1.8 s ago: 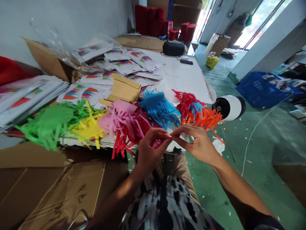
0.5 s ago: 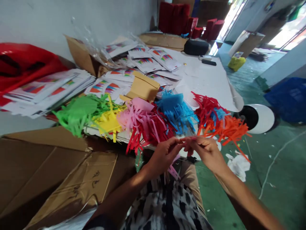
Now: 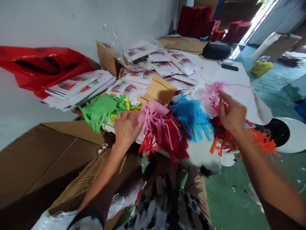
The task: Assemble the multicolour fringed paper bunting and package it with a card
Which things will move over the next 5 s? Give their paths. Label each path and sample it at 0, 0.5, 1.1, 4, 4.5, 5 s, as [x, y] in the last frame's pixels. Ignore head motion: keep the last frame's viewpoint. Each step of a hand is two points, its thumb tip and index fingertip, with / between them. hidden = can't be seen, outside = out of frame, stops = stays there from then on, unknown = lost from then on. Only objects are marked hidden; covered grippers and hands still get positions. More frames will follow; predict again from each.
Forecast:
pink paper tassel: [213, 95] [208, 101] stops
stack of pink fringed sheets: [155, 116] [153, 118] [149, 127] hidden hidden [126, 188]
left hand: [142, 120]/[138, 115] [133, 99]/[135, 111] [135, 164]/[136, 164] unknown
right hand: [222, 103]/[222, 90] [158, 134]/[152, 128] [154, 145]/[151, 143] unknown

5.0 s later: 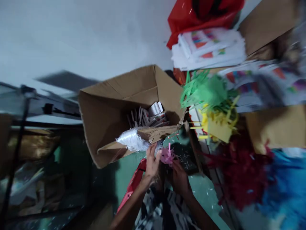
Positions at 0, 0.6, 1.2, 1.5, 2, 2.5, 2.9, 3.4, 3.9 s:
stack of pink fringed sheets: [166, 155] [183, 157] [209, 166] [228, 136] [241, 145] [236, 145] [235, 151] [249, 157] [241, 146]
left hand: [159, 153]/[158, 146] [226, 171]/[210, 161] outside/[300, 186] outside outside outside outside outside outside
right hand: [173, 169]/[168, 163] [217, 207]/[199, 200] outside outside outside outside outside/[293, 164] outside outside

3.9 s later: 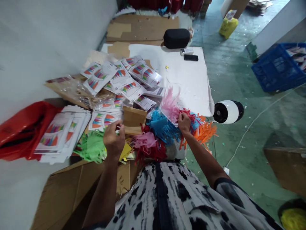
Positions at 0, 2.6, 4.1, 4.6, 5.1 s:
left hand: [124, 126]/[123, 121] [112, 169]/[107, 167] [114, 163]/[113, 158] [113, 163]/[114, 157] [112, 162]/[113, 156]
right hand: [180, 114]/[177, 117] [91, 196]/[96, 196] [117, 157]/[119, 157] stops

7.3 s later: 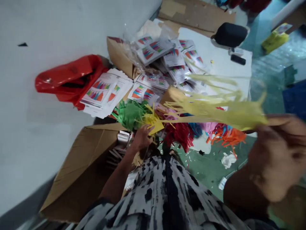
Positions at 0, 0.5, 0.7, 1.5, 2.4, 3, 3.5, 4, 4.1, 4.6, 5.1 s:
yellow fringed paper sheet: [229, 112] [231, 143] [238, 154] [229, 172] [242, 144] [205, 146] stops
left hand: [152, 136]/[155, 126] [233, 156]/[232, 146] [240, 160]/[230, 158] [213, 157]/[204, 148] [225, 133]/[227, 133] [200, 152]/[205, 150] [200, 150]/[201, 150] [199, 144]/[195, 144] [199, 144]/[195, 144] [200, 153]/[205, 151] [193, 144]/[195, 145]
right hand: [254, 123]/[257, 121] [246, 151]/[244, 157] [260, 160]/[251, 153] [237, 176]/[231, 173] [250, 157]/[255, 148] [206, 156]/[204, 150] [209, 154]/[206, 152] [208, 150]/[208, 153] [208, 150]/[208, 153] [213, 152]/[214, 149] [207, 159]/[207, 152]

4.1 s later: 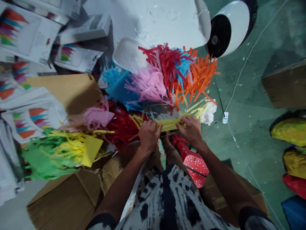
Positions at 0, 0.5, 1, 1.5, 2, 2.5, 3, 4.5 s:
left hand: [162, 124]/[158, 127] [168, 135]/[173, 128] [151, 134]/[154, 132] [167, 137]/[170, 132] [163, 130]/[163, 128] [161, 124]/[158, 126] [161, 125]/[161, 120] [164, 125]/[162, 125]
right hand: [178, 122]/[179, 124] [183, 122]/[182, 117] [182, 133]/[176, 127] [182, 133]/[178, 132] [179, 127]/[179, 127] [177, 122]/[179, 124] [178, 119]/[182, 123] [178, 121]/[180, 122]

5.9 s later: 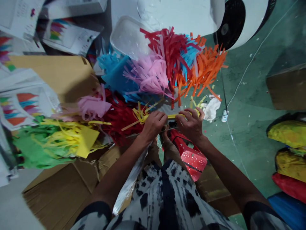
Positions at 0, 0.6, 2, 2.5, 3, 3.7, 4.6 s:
yellow fringed paper sheet: [171, 116] [169, 116] [171, 116] [170, 123] [171, 129] [194, 164] [161, 139]
left hand: [167, 121]/[168, 119] [167, 119]/[166, 118] [165, 121]/[169, 119] [169, 131]/[172, 126] [171, 135]/[172, 134] [209, 161]/[195, 150] [170, 118]/[165, 108]
right hand: [179, 119]/[176, 118] [172, 118]/[171, 117] [181, 115]/[178, 114] [174, 126]/[168, 122] [176, 130]/[170, 130] [204, 143]/[197, 141] [165, 99]/[164, 106]

